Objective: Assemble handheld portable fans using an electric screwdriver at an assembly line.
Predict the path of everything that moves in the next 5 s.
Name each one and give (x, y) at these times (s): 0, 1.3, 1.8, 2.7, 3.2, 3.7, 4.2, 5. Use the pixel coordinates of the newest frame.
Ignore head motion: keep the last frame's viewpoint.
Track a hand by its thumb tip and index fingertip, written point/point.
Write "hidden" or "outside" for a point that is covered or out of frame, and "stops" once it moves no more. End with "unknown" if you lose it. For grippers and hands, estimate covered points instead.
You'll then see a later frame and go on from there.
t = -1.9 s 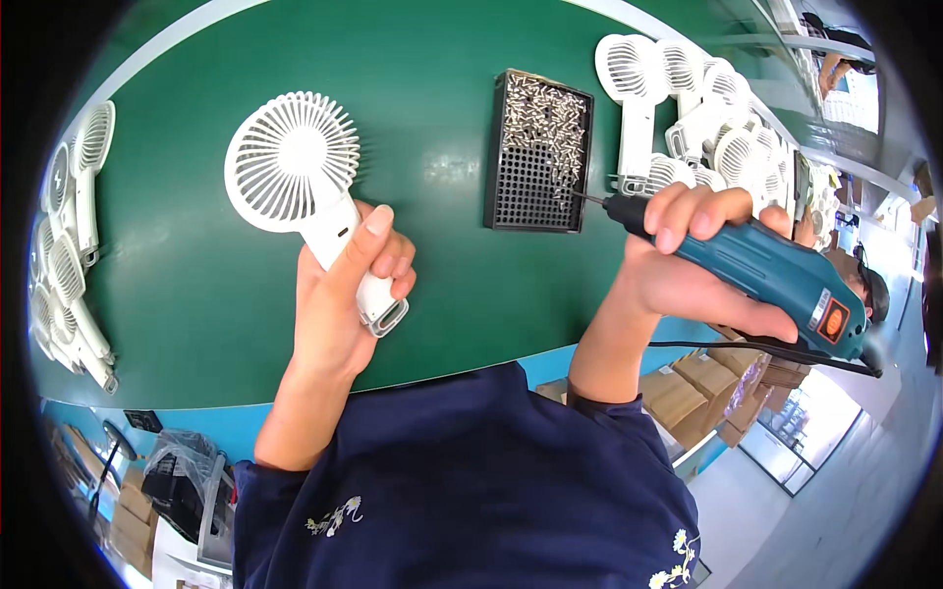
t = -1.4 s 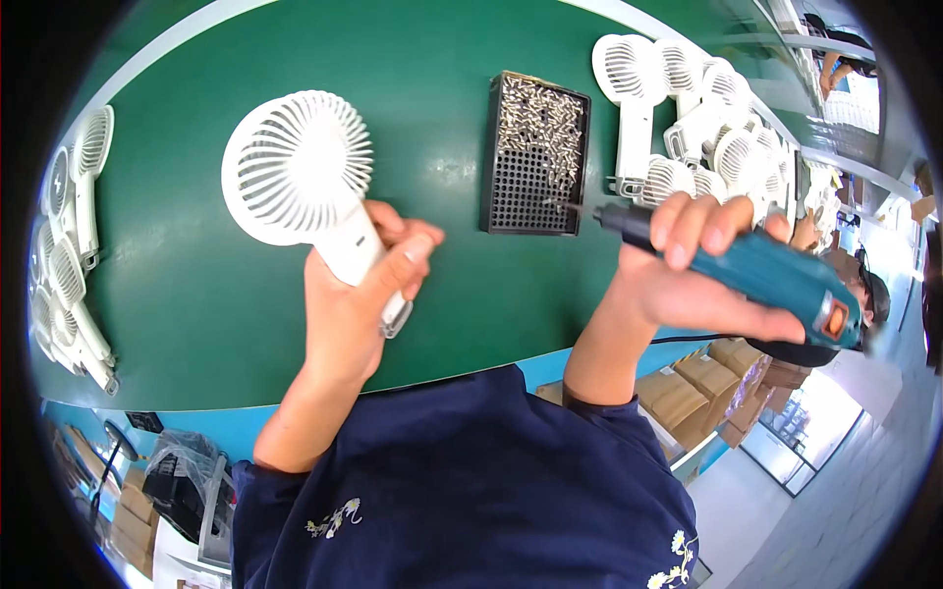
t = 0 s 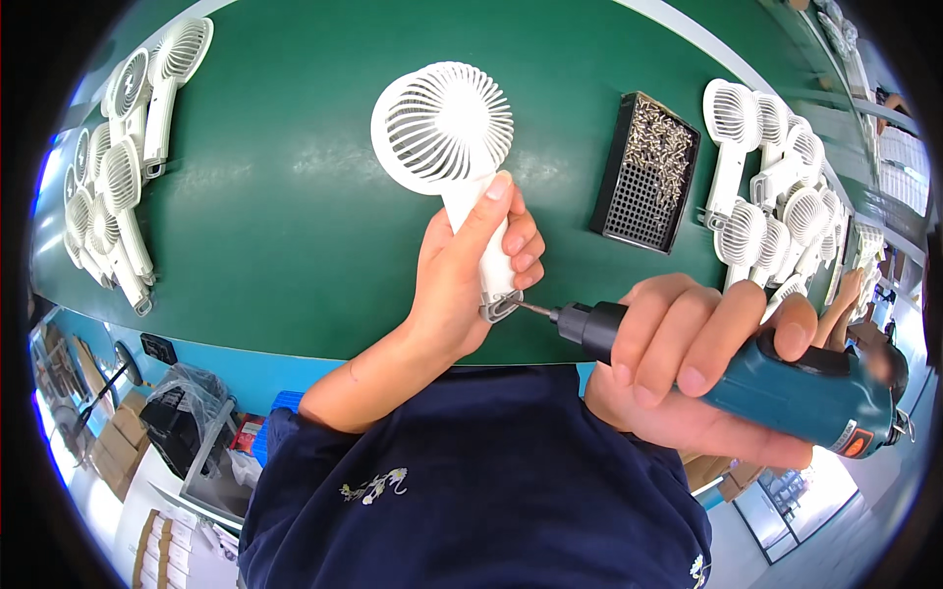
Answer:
teal electric screwdriver: (751, 375) (553, 263) (616, 294) (740, 334) (741, 376) (741, 363) (740, 347) (746, 379)
white handheld fan: (461, 177) (371, 179) (394, 157) (370, 139) (408, 156) (425, 160) (422, 163) (417, 167)
left hand: (500, 175)/(517, 210) (342, 165)/(411, 198) (404, 126)/(458, 173) (383, 117)/(427, 150) (422, 145)/(472, 183) (453, 153)/(484, 191) unknown
right hand: (798, 481)/(809, 331) (469, 300)/(501, 264) (515, 318)/(544, 293) (805, 397)/(747, 268) (814, 452)/(821, 354) (822, 445)/(810, 341) (830, 424)/(801, 328) (819, 467)/(817, 362)

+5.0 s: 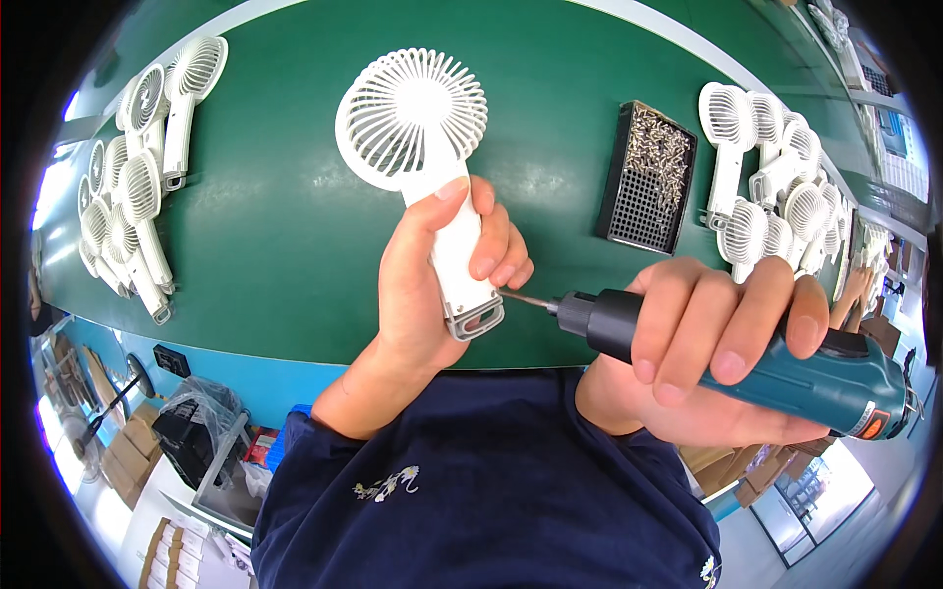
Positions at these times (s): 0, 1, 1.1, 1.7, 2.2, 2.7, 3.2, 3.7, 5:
teal electric screwdriver: (744, 361) (605, 264) (614, 266) (601, 249) (804, 380) (794, 370) (777, 354) (747, 329) (809, 279)
white handheld fan: (432, 180) (410, 189) (410, 193) (419, 173) (838, 316) hidden hidden hidden hidden
white handheld fan: (187, 99) (187, 99) (187, 99) (187, 99) (187, 99) (187, 99) (200, 90) (234, 175) (508, 181)
white handheld fan: (144, 218) (144, 218) (144, 218) (144, 218) (144, 218) (144, 218) (144, 218) (144, 218) (440, 108)
left hand: (448, 180)/(485, 208) (423, 172)/(471, 181) (423, 168)/(469, 181) (429, 175)/(483, 190) (498, 242)/(521, 232) (534, 228)/(543, 218) (228, 115)/(190, 100) (259, 208)/(226, 188) (510, 260)/(524, 162)
right hand: (824, 444)/(809, 336) (526, 292)/(548, 239) (526, 298)/(551, 249) (518, 280)/(533, 237) (809, 362)/(815, 367) (797, 321)/(792, 312) (819, 364)/(807, 348) (757, 356)/(731, 305) (811, 347)/(823, 221)

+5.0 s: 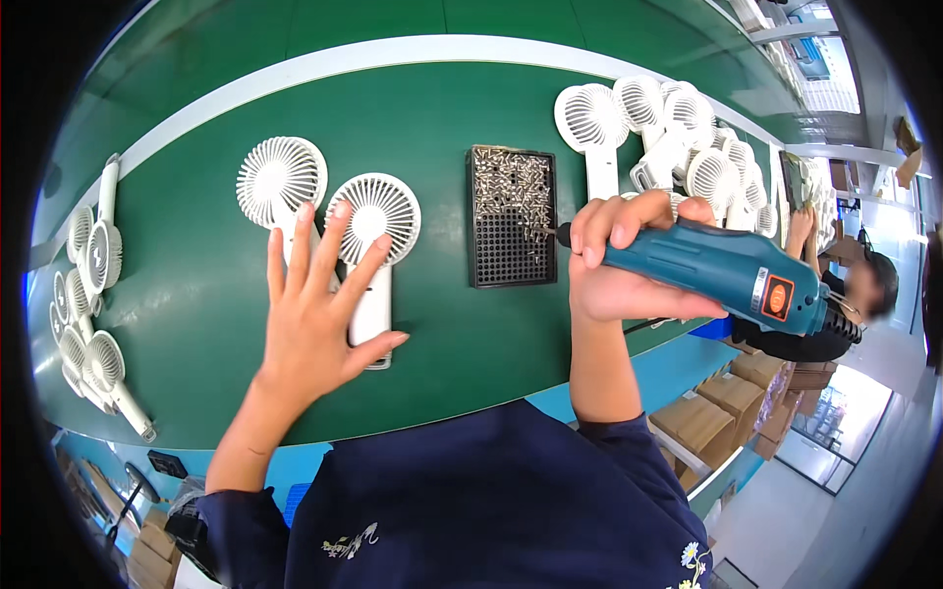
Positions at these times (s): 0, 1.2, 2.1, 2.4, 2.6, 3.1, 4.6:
teal electric screwdriver: (700, 265) (701, 292) (645, 318) (638, 335) (629, 342) (589, 438) (706, 298)
white handheld fan: (371, 262) (399, 247) (399, 247) (399, 247) (399, 247) (408, 249) (409, 239)
white handheld fan: (292, 221) (320, 239) stops
left hand: (399, 329)/(383, 240) (475, 315)/(477, 285) (450, 349)/(444, 340) (451, 360)/(442, 348) (453, 367)/(445, 352) (432, 355)/(445, 278) (437, 339)/(445, 265)
right hand: (727, 332)/(698, 197) (782, 338)/(733, 205) (728, 354)/(627, 249) (716, 373)/(629, 278) (711, 374)/(615, 282) (643, 492)/(587, 391) (736, 360)/(726, 238)

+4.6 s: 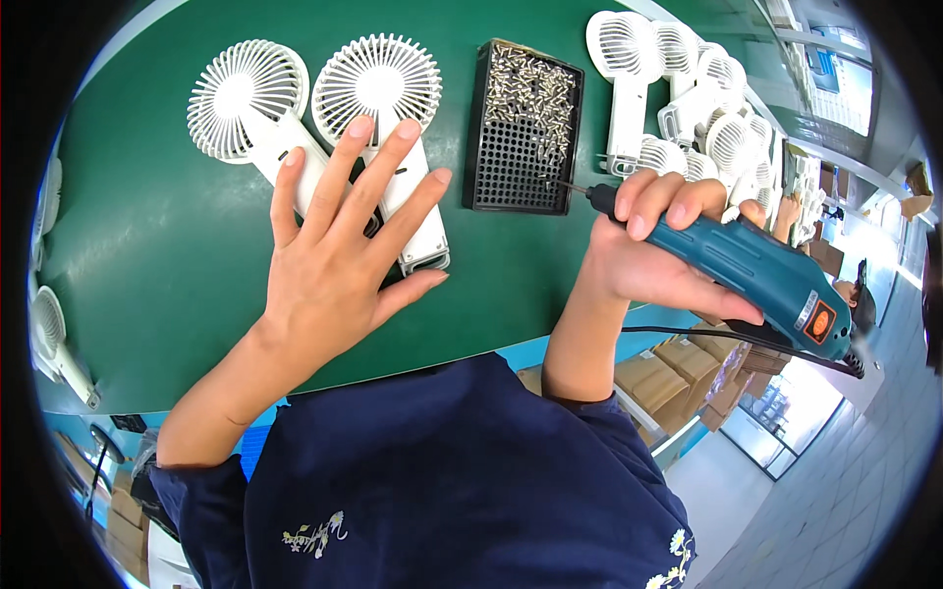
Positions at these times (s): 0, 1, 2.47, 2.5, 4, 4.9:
teal electric screwdriver: (737, 265) (728, 330) (558, 449) (561, 451) (693, 332) (605, 313)
left hand: (415, 272)/(439, 180) (472, 307)/(473, 278) (406, 275)/(425, 200) (406, 274)/(424, 200) (419, 281)/(411, 259) (347, 249)/(343, 176)
right hand: (753, 336)/(774, 208) (794, 365)/(802, 264) (573, 436)/(586, 369) (564, 435)/(579, 371) (775, 404)/(761, 241) (692, 432)/(610, 142)

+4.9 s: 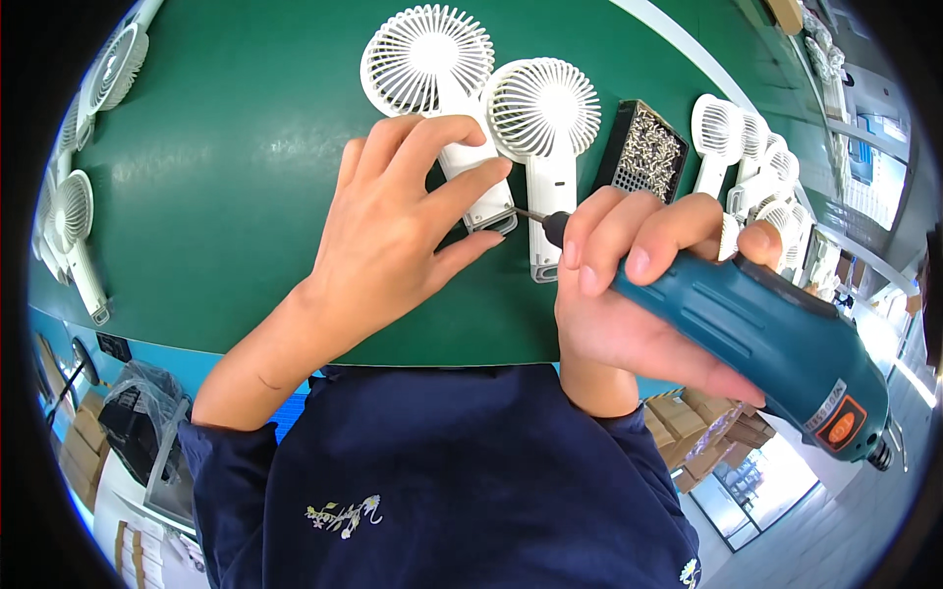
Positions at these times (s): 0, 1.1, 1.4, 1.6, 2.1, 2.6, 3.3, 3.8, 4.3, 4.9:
teal electric screwdriver: (737, 324) (781, 292) (779, 309) (782, 353) (771, 343) (776, 333) (727, 371) (724, 369) (700, 385) (704, 367)
left hand: (469, 236)/(500, 170) (466, 227)/(497, 165) (489, 240)/(518, 195) (553, 278)/(581, 239) (549, 293)/(555, 265) (534, 302)/(536, 278) (469, 236)/(503, 147) (472, 233)/(502, 150) stops
right hand: (758, 417)/(783, 237) (788, 360)/(812, 246) (792, 372)/(817, 262) (812, 413)/(830, 304) (815, 389)/(835, 284) (818, 373)/(813, 274) (741, 460)/(766, 281) (740, 464)/(769, 269) (717, 490)/(730, 277) (732, 470)/(738, 244)

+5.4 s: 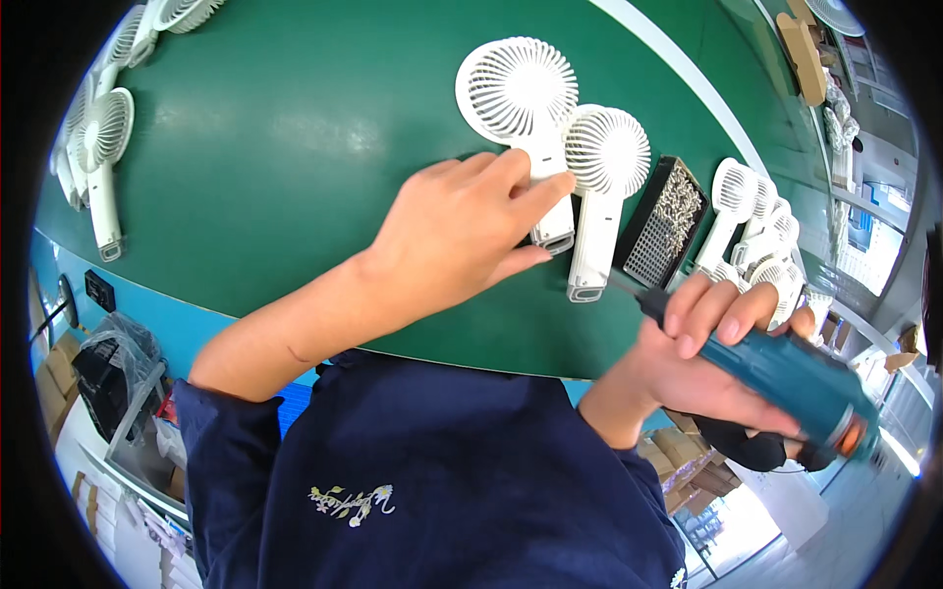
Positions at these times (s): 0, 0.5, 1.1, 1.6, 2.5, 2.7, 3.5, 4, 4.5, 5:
teal electric screwdriver: (769, 373) (611, 243) (632, 292) (644, 368) (613, 346) (638, 354) (733, 353) (741, 356) (725, 358) (693, 360)
white handheld fan: (601, 194) (613, 205) (609, 193) (624, 127) (765, 327) (778, 346) (788, 369) hidden hidden hidden
white handheld fan: (533, 140) (548, 149) (562, 129) (598, 64) (769, 309) (788, 325) (796, 337) hidden hidden hidden
pile of white handheld fans: (754, 239) (754, 239) (754, 239) (754, 239) (754, 239) (754, 239) (763, 321) (770, 325) (772, 316) (808, 350)
left hand: (526, 248)/(565, 182) (564, 256)/(537, 205) (572, 222)/(565, 171) (579, 143)/(582, 91) (754, 331)/(767, 310) (770, 345)/(787, 337) (704, 321)/(732, 279) (715, 319)/(738, 280) (736, 336)/(769, 317) (199, 63)/(120, 69)
right hand: (786, 443)/(815, 302) (566, 262)/(605, 242) (592, 314)/(612, 282) (632, 368)/(647, 350) (614, 346)/(618, 323) (630, 359)/(633, 344) (724, 349)/(733, 362) (733, 349)/(734, 361) (734, 382)/(733, 382) (706, 372)/(693, 325)

